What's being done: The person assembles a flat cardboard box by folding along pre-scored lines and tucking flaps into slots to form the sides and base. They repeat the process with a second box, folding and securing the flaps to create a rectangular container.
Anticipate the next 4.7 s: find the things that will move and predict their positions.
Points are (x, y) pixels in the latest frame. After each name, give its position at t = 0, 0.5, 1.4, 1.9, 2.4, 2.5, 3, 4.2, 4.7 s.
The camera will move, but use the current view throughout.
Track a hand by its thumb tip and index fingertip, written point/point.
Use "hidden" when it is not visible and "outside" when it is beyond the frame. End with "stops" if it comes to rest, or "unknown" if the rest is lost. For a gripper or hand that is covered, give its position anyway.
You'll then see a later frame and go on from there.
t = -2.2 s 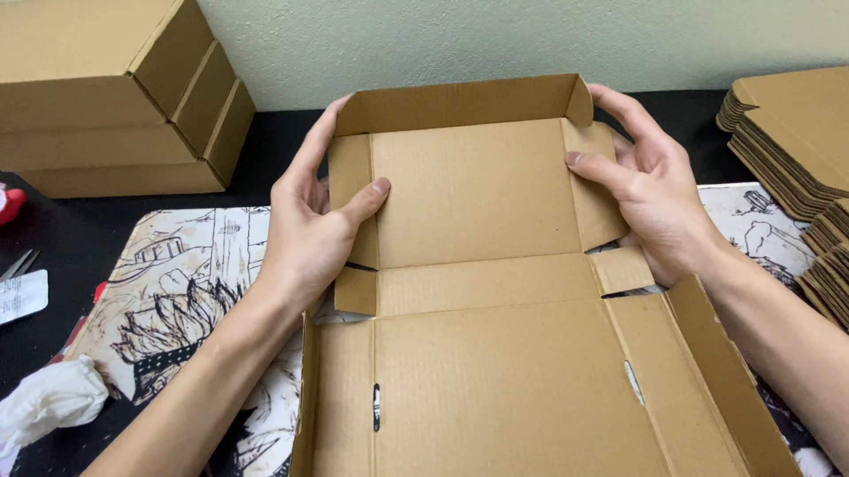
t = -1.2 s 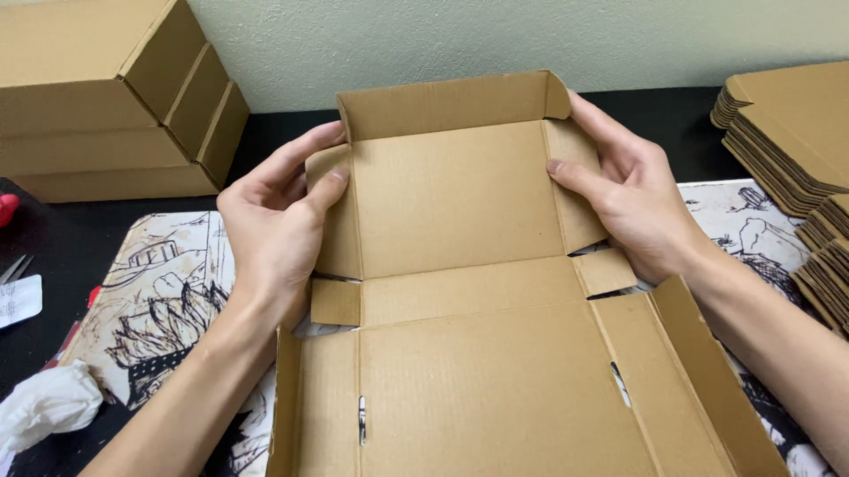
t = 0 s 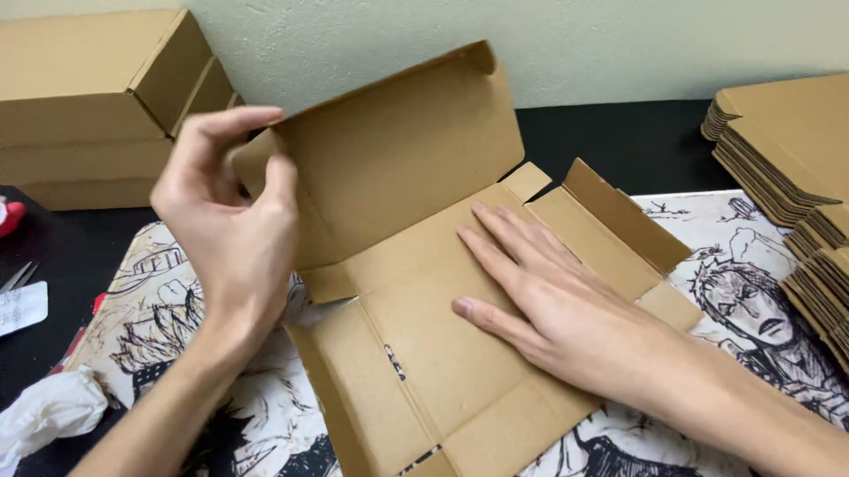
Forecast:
brown cardboard mailer box: (444, 265) (503, 276) (444, 244) (443, 244) (443, 244) (444, 244) (451, 245) (399, 137) (469, 153)
left hand: (275, 155)/(275, 122) (442, 226)/(425, 253) (557, 292)/(551, 265) (562, 291)/(539, 273) (560, 292)/(541, 279) (574, 308)/(568, 317) (368, 213)/(280, 145) (313, 80)/(236, 60) (409, 213)/(387, 166)
right hand: (464, 309)/(461, 228) (489, 270)/(486, 242) (484, 306)/(466, 224) (485, 302)/(463, 221) (483, 303)/(465, 224) (496, 301)/(467, 223) (479, 280)/(470, 220) (543, 207)/(580, 121) (563, 201)/(566, 149)

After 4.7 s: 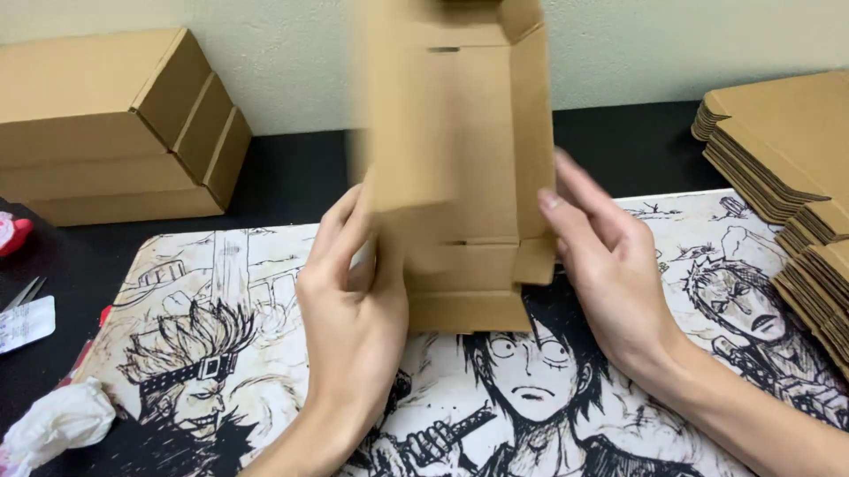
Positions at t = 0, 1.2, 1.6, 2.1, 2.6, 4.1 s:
brown cardboard mailer box: (451, 159) (388, 136) (383, 127) (452, 155) (381, 163) (418, 169)
left hand: (392, 219)/(371, 174) (410, 215)/(424, 229) (369, 211)/(425, 206) (428, 237)/(444, 277) (407, 242)/(421, 278) (419, 250)/(414, 297)
right hand: (544, 203)/(548, 152) (543, 223)/(542, 120) (544, 217)/(552, 139) (507, 254)/(502, 284) (448, 321)/(439, 257) (458, 312)/(460, 305)

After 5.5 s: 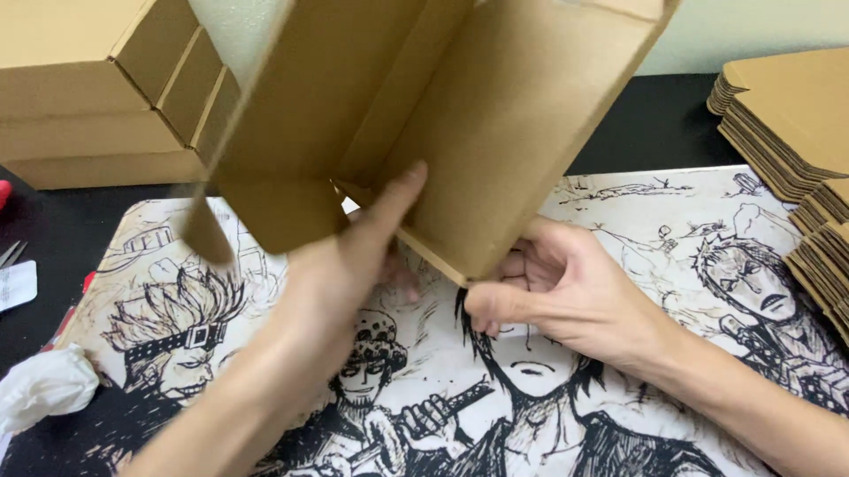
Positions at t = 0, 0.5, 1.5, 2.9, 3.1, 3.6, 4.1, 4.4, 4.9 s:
brown cardboard mailer box: (438, 119) (489, 171) (573, 96) (518, 128) (520, 107) (529, 99) (543, 126) (542, 128) (531, 126)
left hand: (419, 166)/(404, 177) (338, 152)/(371, 173) (382, 207)/(436, 215) (437, 232)/(484, 221) (449, 233)/(477, 203) (510, 288)/(504, 219) (523, 310)/(516, 297) (526, 300)/(515, 293) (519, 293)/(512, 269)
right hand: (467, 300)/(456, 251) (519, 201)/(487, 208) (619, 164)/(570, 153) (607, 129)/(542, 129) (636, 107)/(536, 113) (524, 201)/(520, 176) (514, 237)/(527, 204) (517, 232)/(525, 207) (520, 222)/(534, 206)

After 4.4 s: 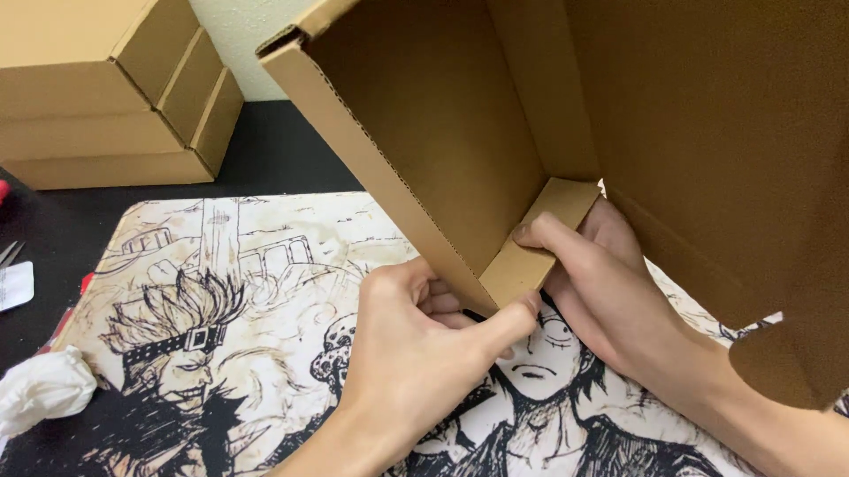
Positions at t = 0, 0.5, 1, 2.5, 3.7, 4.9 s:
brown cardboard mailer box: (544, 133) (532, 131) (435, 146) (431, 157) (524, 146) (460, 171)
left hand: (527, 304)/(517, 296) (521, 297)/(514, 273) (501, 257)/(492, 278) (488, 272)/(475, 280) (392, 223)/(339, 118) (379, 174)/(303, 103)
right hand: (519, 236)/(526, 211) (521, 225)/(535, 210) (588, 221)/(547, 185) (559, 217)/(543, 194) (627, 147)/(600, 134) (652, 412)/(587, 321)

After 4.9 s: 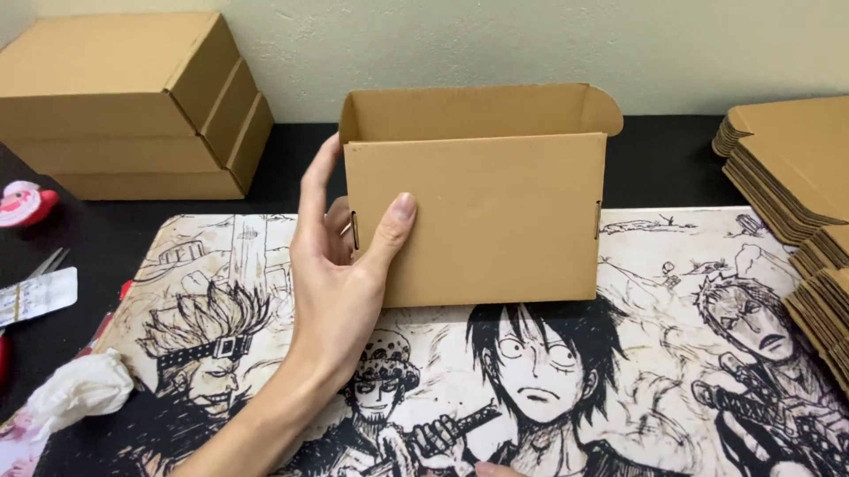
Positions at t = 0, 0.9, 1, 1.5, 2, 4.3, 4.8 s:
brown cardboard mailer box: (478, 205) (470, 218) (475, 221) (491, 230) (494, 240) (403, 87) (169, 67)
left hand: (405, 207)/(337, 137) (401, 208)/(351, 149) (402, 210)/(356, 151) (417, 216)/(373, 149) (419, 219)/(371, 149) (342, 142)/(352, 69) (103, 113)/(114, 71)
right hand: (651, 443)/(592, 354) (564, 274)/(528, 229) (583, 219)/(615, 142) (565, 233)/(603, 138) (571, 230)/(627, 137) unknown

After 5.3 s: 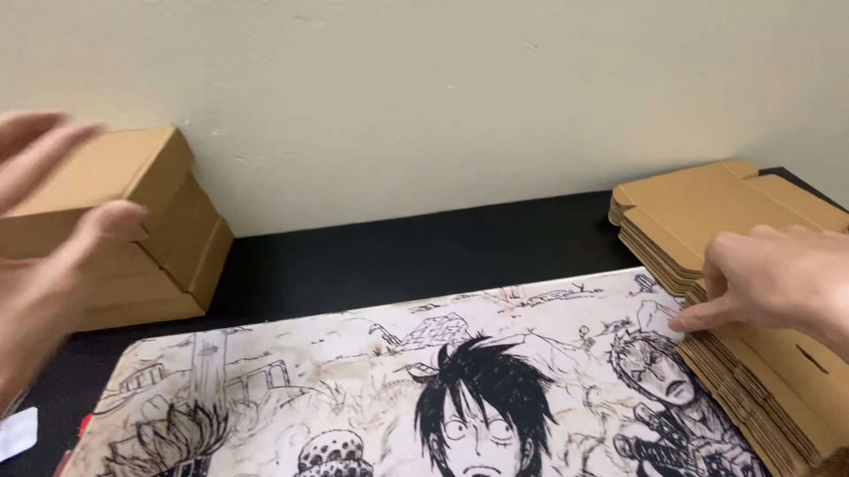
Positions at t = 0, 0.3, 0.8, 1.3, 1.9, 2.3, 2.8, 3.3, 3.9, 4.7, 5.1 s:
brown cardboard mailer box: (749, 245) (787, 285) (781, 271) (538, 375) (394, 366) (448, 379) (474, 384) (479, 379) (483, 375) stops
right hand: (666, 330)/(733, 315) (692, 324)/(752, 324) (742, 211)/(752, 226) (576, 426)/(521, 297) (508, 447)/(440, 350) (510, 348)/(497, 286) (465, 223)/(473, 223) (486, 211)/(502, 238) (488, 206)/(504, 221) (482, 215)/(502, 221) (488, 220)/(510, 228)

